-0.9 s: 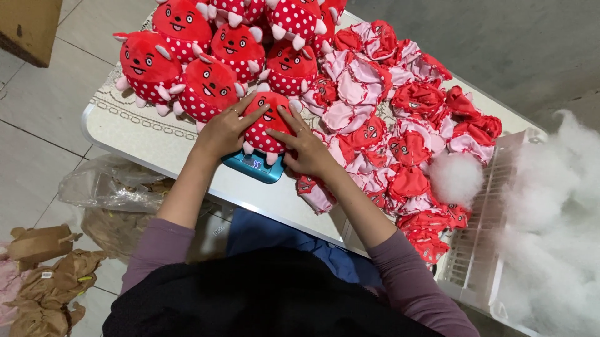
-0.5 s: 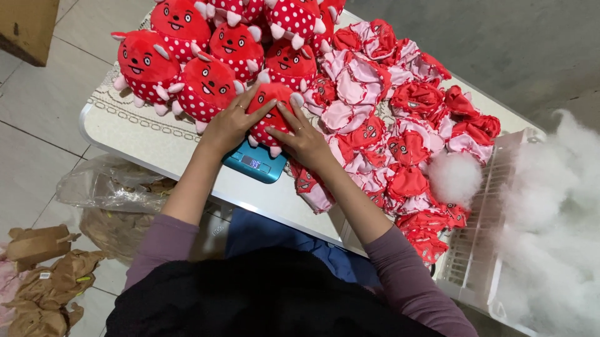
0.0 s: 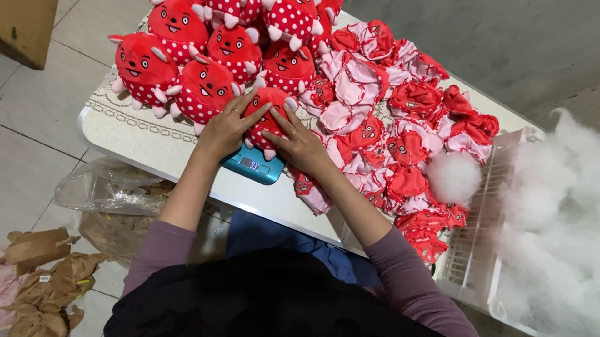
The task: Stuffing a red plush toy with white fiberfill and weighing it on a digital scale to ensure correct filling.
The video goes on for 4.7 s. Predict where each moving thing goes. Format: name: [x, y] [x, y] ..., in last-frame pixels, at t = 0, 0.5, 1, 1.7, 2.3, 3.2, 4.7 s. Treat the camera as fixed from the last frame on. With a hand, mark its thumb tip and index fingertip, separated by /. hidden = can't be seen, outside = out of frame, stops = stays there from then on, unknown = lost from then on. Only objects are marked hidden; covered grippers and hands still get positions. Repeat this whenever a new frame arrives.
red polka-dot plush toy: [268, 118] [268, 116] [266, 115] [266, 115] [280, 114] [258, 4] [240, 13]
left hand: [240, 122]/[271, 103] [249, 124]/[262, 105] [230, 103]/[229, 67] [277, 132]/[260, 68] [287, 141]/[279, 87] [268, 36]/outside [241, 32]/outside
right hand: [276, 144]/[262, 132] [271, 154]/[269, 120] [322, 114]/[326, 84] [289, 111]/[313, 75] [276, 124]/[297, 88] [274, 22]/outside [253, 33]/[275, 2]

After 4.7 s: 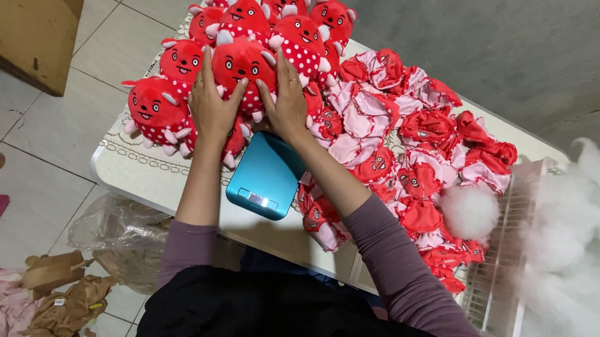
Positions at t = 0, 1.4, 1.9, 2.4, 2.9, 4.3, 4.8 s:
red polka-dot plush toy: [244, 74] [234, 70] [258, 108] stops
ball of white fiberfill: [469, 212] [469, 212] [469, 212] [469, 212] [447, 172] [407, 175] [412, 174]
left hand: [246, 78]/[207, 49] [253, 83]/[215, 43] [328, 98]/[310, 54] [375, 143]/[379, 106] [389, 182]/[409, 138] [382, 162]/[389, 161] [381, 162]/[388, 154]
right hand: [258, 80]/[280, 49] [253, 77]/[261, 46] [351, 83]/[366, 56] [408, 140]/[428, 124] [426, 180]/[443, 148] [408, 184]/[420, 168] [398, 187]/[446, 155]

